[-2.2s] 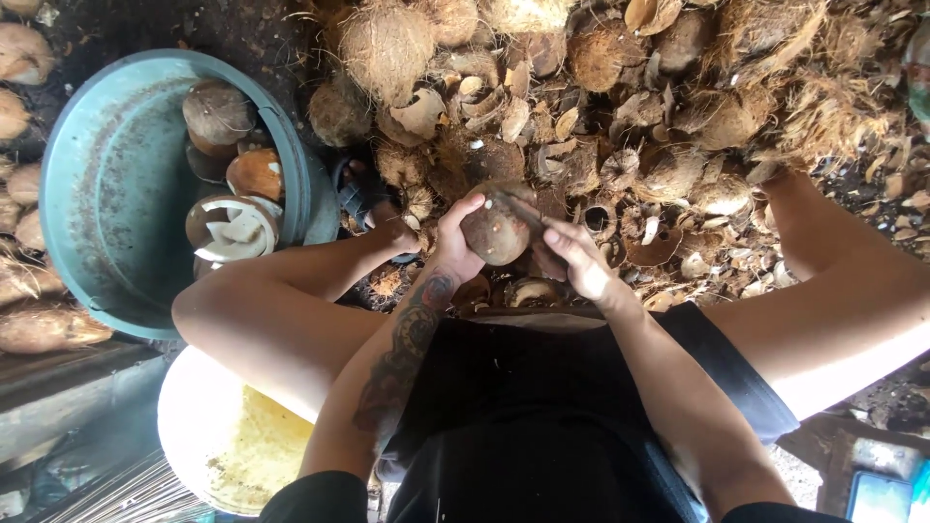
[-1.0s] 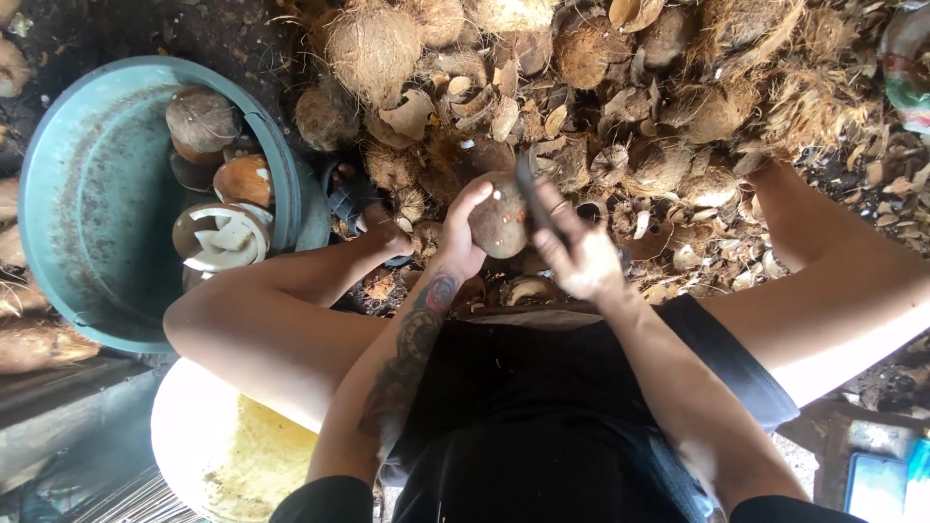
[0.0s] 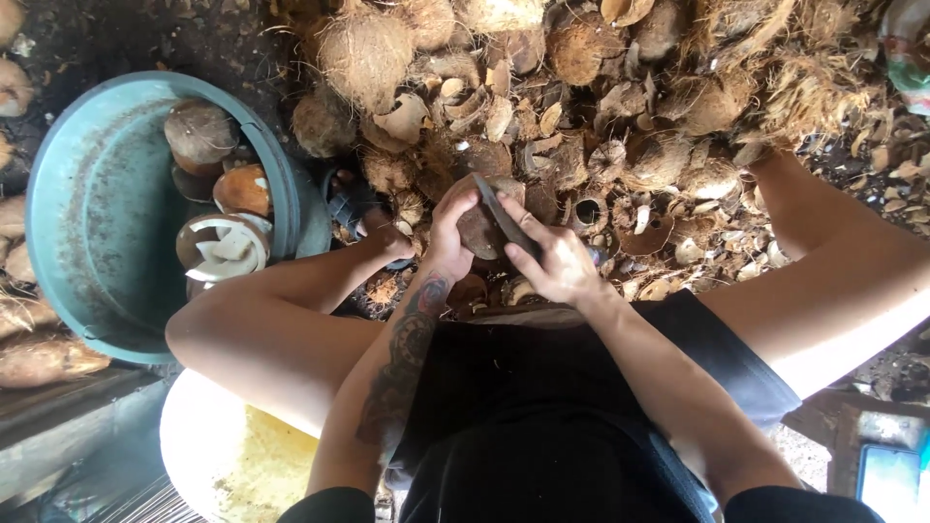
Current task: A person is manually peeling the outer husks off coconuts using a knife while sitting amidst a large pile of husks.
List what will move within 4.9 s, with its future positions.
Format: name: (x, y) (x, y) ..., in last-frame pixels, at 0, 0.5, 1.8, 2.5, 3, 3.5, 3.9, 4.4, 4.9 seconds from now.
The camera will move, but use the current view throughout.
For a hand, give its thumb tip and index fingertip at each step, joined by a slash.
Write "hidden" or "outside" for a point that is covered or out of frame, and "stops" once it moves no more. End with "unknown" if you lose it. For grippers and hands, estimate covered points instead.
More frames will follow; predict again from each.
curved knife with patterned handle: (509, 227) (590, 198) (548, 199) (570, 207) (559, 215) (517, 217) (516, 232) (509, 223) (549, 222)
left hand: (478, 196)/(484, 176) (442, 200)/(487, 161) (489, 216)/(493, 176) (506, 240)/(494, 180) (505, 228)/(498, 179) (467, 184)/(480, 175) (460, 182)/(475, 183) (466, 181)/(482, 189) (436, 168)/(473, 163)
right hand: (513, 253)/(505, 205) (580, 181)/(575, 167) (543, 210)/(542, 195) (553, 189)/(549, 177) (533, 205)/(532, 199) (518, 236)/(512, 206) (520, 253)/(509, 222) (510, 239)/(499, 216) (527, 213)/(529, 230)

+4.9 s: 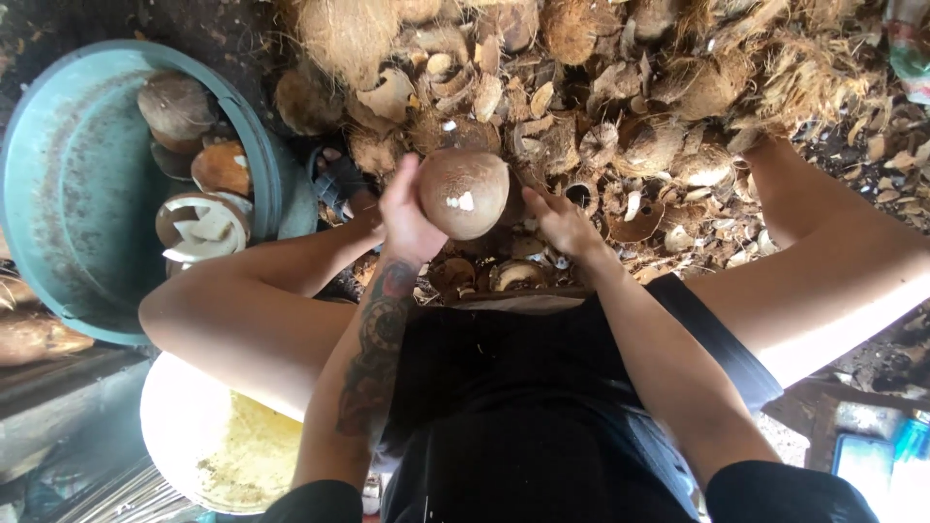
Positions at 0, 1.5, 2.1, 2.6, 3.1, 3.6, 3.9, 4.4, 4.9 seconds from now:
smooth brown shelled coconut: (464, 192) (461, 205) (460, 195) (474, 222) (470, 248) (437, 233) (460, 213) (409, 177) (412, 163)
curved knife with patterned handle: (535, 203) (518, 197) (518, 194) (535, 182) (523, 215) (523, 196) (547, 175) (554, 149) (557, 139)
left hand: (416, 145)/(457, 141) (423, 157)/(474, 173) (420, 154)/(470, 157) (479, 205)/(486, 161) (497, 272)/(508, 189) (477, 240)/(447, 137) (465, 190)/(479, 162) (361, 153)/(421, 120) (360, 140)/(409, 124)
right hand: (512, 194)/(514, 212) (514, 217)/(504, 186) (507, 204)/(506, 173) (511, 198)/(554, 152) (550, 239)/(529, 151) (518, 226)/(519, 155) (520, 192)/(574, 138) (530, 162)/(570, 139) (528, 162)/(535, 153)

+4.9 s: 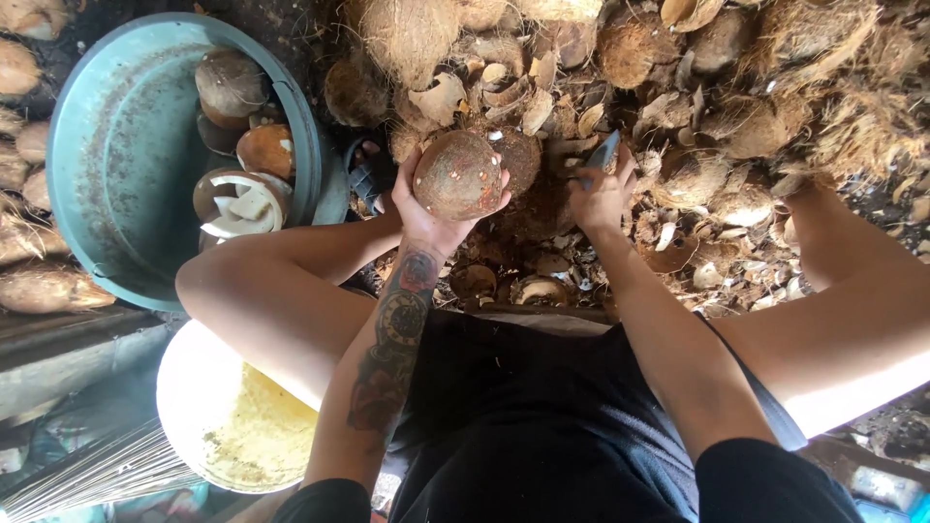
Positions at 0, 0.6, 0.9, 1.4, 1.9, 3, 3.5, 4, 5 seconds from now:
smooth brown shelled coconut: (458, 176) (486, 198) (504, 196) (506, 209) (546, 191) (500, 169) (287, 95) (244, 104) (246, 103)
curved knife with patterned handle: (599, 166) (596, 232) stops
left hand: (413, 149)/(459, 137) (456, 171)/(489, 163) (478, 160)/(496, 166) (504, 172)/(495, 186) (536, 241)/(520, 151) (467, 159)/(473, 145) (121, 99)/(148, 105) (187, 127)/(189, 126) (249, 100)/(248, 111)
right hand: (567, 186)/(575, 177) (508, 207)/(496, 156) (595, 190)/(577, 163) (515, 163)/(503, 170) (586, 136)/(568, 143) (490, 158)/(511, 130) (284, 138)/(277, 59) (253, 135)/(224, 79) (386, 25)/outside

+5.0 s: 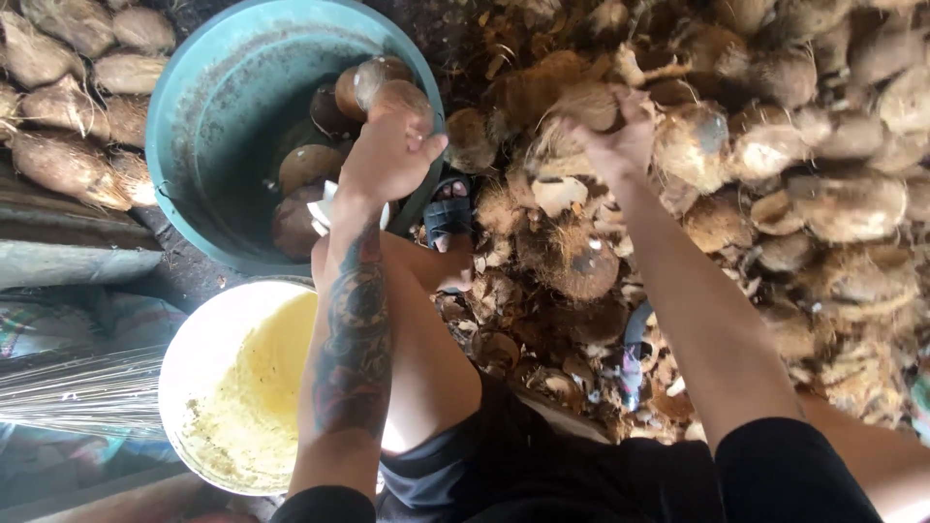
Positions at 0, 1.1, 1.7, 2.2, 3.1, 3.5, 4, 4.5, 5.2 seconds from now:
hairy coconut with husk fibres: (581, 119) (620, 256) (626, 259) (617, 262) (628, 255) (633, 256) (613, 265) (617, 260) (616, 273)
left hand: (445, 135)/(426, 136) (629, 281)/(620, 231) (590, 294)/(624, 212) (581, 302)/(641, 230) (596, 296)/(632, 212) (615, 302)/(631, 210) (595, 309)/(633, 226) (601, 304)/(630, 218) (578, 314)/(652, 253)
right hand: (565, 121)/(593, 91) (665, 268)/(643, 280) (650, 264)/(664, 251) (660, 281)/(658, 268) (858, 389)/(868, 360) (811, 299)/(800, 289) (659, 292)/(657, 265) (677, 285)/(665, 287) (644, 293)/(640, 298)

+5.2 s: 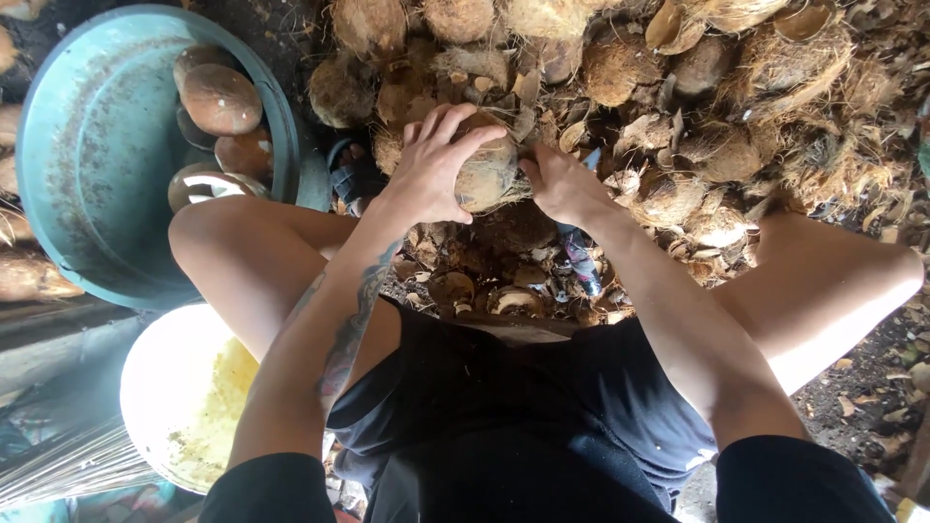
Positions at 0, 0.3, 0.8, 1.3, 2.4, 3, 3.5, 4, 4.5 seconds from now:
left hand: (462, 223)/(502, 130) (454, 223)/(501, 135) (465, 219)/(513, 146) (456, 212)/(503, 134) (498, 209)/(476, 118) (508, 206)/(492, 124) (507, 201)/(477, 119) (501, 198)/(460, 125) (500, 203)/(460, 117)
right hand: (522, 175)/(528, 181) (523, 172)/(525, 183) (559, 149)/(553, 166) (732, 91)/(736, 76) (525, 139)/(525, 137) (507, 141)/(512, 143) (501, 155)/(504, 125) (466, 168)/(475, 138) (477, 127)/(469, 129)

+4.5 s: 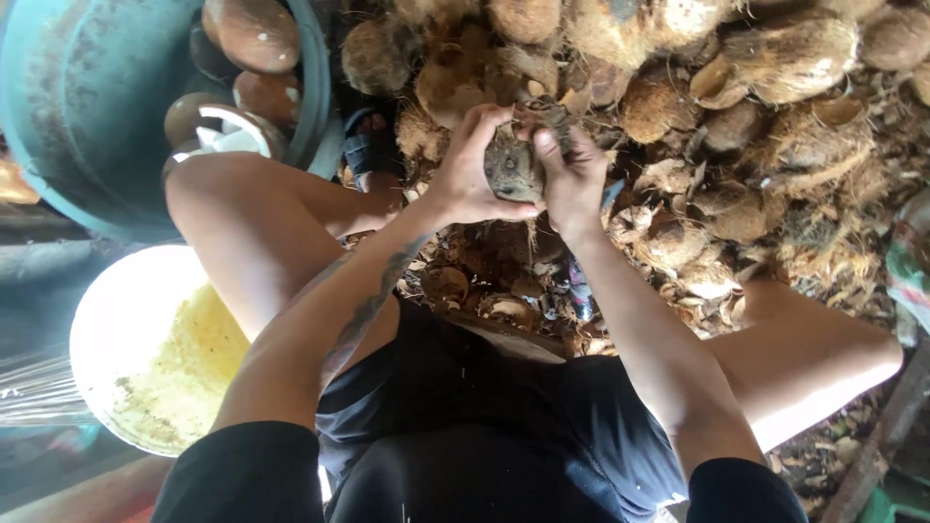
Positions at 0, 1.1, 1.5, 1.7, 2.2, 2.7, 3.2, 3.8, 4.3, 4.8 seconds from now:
hairy coconut with husk fibres: (516, 163) (519, 182) (515, 176) (526, 176) (534, 180) (506, 187) (519, 192) (511, 186) (505, 192) (502, 193)
left hand: (533, 211)/(516, 115) (516, 231)/(524, 136) (521, 226)/(515, 131) (534, 222)/(525, 133) (530, 225)/(536, 156) (531, 191)/(509, 127) (534, 206)/(515, 141) (526, 193)/(508, 128) (514, 208)/(510, 147) (517, 205)/(515, 148)
right hand: (536, 131)/(527, 130) (528, 167)/(536, 148) (529, 146)/(544, 158) (545, 140)/(551, 152) (576, 152)/(575, 149) (534, 155)/(530, 164) (584, 153)/(582, 160) (548, 133)/(541, 134) (565, 149)/(561, 147) (513, 197)/(505, 172)

